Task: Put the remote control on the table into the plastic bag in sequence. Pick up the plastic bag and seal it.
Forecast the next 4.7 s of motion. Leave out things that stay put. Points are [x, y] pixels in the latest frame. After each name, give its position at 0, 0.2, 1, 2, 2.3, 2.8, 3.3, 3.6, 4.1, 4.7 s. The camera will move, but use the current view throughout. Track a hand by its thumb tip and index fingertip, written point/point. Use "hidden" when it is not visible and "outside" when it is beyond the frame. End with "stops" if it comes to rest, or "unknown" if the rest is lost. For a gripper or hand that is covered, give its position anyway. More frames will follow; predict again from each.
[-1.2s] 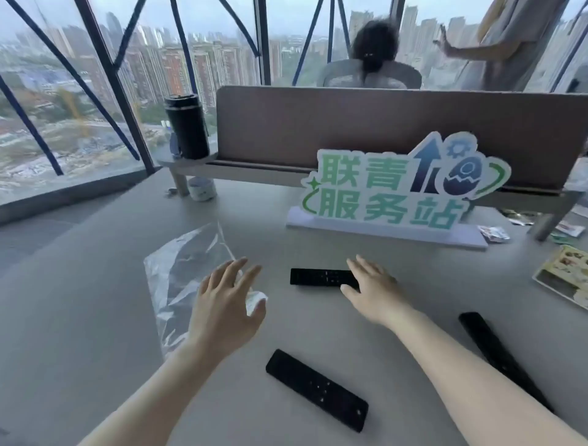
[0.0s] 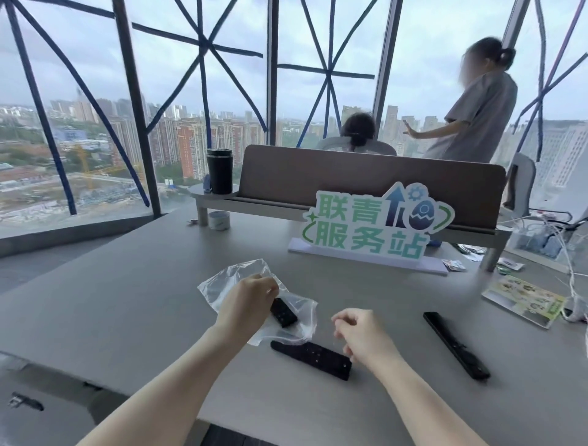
clear plastic zip bag: [259, 302] [257, 305] [275, 313] [284, 322] [278, 322] [281, 330] [340, 277] [369, 306] [414, 307] [420, 311]
black remote control: [312, 357] [315, 356] [308, 334] hidden hidden hidden hidden hidden hidden hidden
black remote control: [457, 345] [457, 345] [457, 345] [392, 354] [304, 333] hidden hidden hidden hidden hidden
left hand: [273, 287]/[274, 295] [271, 289]/[270, 298] [314, 300]/[311, 309] [325, 304]/[327, 311] [315, 309]/[319, 310] [291, 362]/[326, 339] [298, 220]/[305, 218] [326, 244]/[327, 229] [362, 232]/[365, 236] [398, 222]/[401, 231]
right hand: [340, 322]/[331, 326] [324, 361]/[336, 358] [317, 325]/[312, 339] [403, 358]/[416, 377] [339, 337]/[336, 340] [359, 324]/[344, 316] [417, 238]/[401, 244] [438, 224]/[424, 228] [445, 218]/[441, 206] [410, 218]/[414, 228]

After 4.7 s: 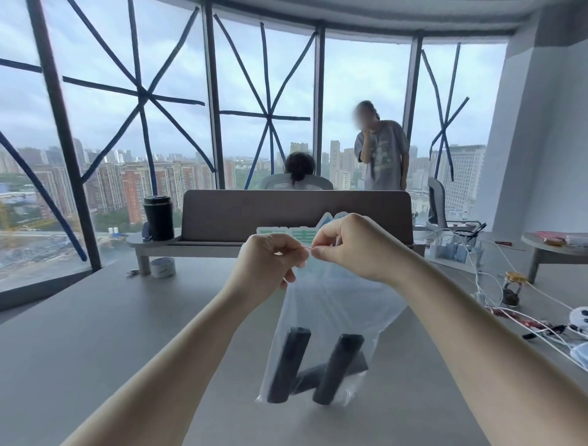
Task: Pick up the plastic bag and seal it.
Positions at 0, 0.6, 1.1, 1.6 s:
clear plastic zip bag: [326, 326] [297, 322] [258, 311] [227, 317]
left hand: [304, 253]/[306, 260] [274, 238]/[278, 246] [222, 233]/[225, 233] [182, 235]/[185, 237]
right hand: [311, 248]/[316, 256] [319, 245]/[323, 256] [310, 257]/[322, 270] [286, 257]/[304, 269]

